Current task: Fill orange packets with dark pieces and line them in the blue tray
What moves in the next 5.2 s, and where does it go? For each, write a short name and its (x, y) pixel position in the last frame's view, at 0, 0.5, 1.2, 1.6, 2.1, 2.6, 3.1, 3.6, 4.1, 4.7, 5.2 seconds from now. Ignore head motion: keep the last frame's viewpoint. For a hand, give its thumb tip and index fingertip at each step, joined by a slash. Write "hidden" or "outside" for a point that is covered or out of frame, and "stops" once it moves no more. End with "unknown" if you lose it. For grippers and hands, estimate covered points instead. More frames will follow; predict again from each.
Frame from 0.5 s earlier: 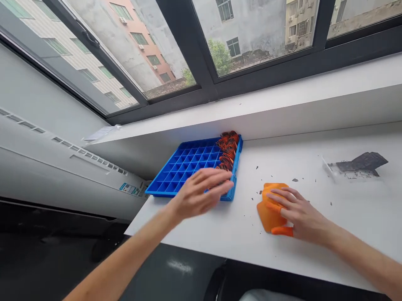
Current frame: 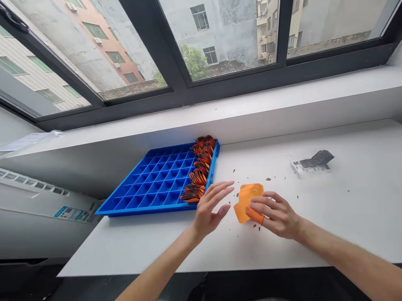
orange packet: (250, 201) (254, 190) (249, 197) (246, 193) (247, 192) (248, 194) (245, 192) (246, 193) (244, 193) (248, 193) (248, 192)
left hand: (229, 205)/(237, 191) (256, 193)/(259, 195) (248, 195)/(247, 197) (248, 193)/(246, 196) (249, 193)/(249, 191) (250, 195)/(253, 192) (247, 194)/(251, 188) (248, 194)/(248, 192) (246, 194)/(245, 196) stops
right hand: (253, 213)/(247, 214) (263, 188)/(259, 189) (264, 186)/(251, 192) (255, 199)/(250, 199) (254, 196)/(253, 199) (253, 198)/(256, 206) (253, 196)/(255, 202) (253, 195)/(254, 199) (261, 201)/(251, 191) (304, 147)/(305, 144) unknown

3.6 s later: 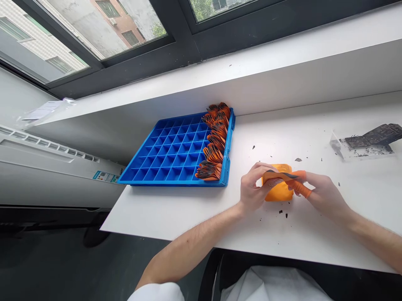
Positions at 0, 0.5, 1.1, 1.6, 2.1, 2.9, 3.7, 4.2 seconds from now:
orange packet: (278, 176) (278, 178) (286, 179) (285, 178) (285, 180) (275, 182) stops
flat dark piece: (361, 143) (361, 143) (361, 143) hidden hidden (297, 183) (299, 189) (296, 191)
left hand: (282, 179)/(281, 177) (282, 179)/(279, 181) (279, 178)/(280, 181) (280, 178)/(280, 182) (283, 180)/(281, 182) (286, 184)/(279, 187) (290, 187)/(283, 187) (289, 187)/(284, 186)
right hand: (290, 181)/(286, 183) (304, 191)/(301, 180) (382, 116)/(379, 114) unknown

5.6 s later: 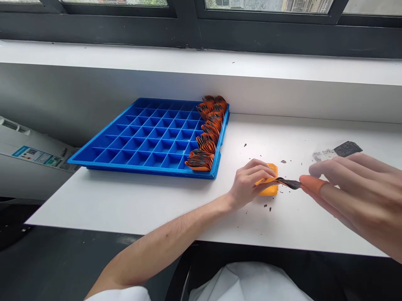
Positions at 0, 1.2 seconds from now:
left hand: (281, 183)/(275, 182) (271, 178)/(279, 171)
right hand: (325, 188)/(302, 189) (295, 189)/(277, 172)

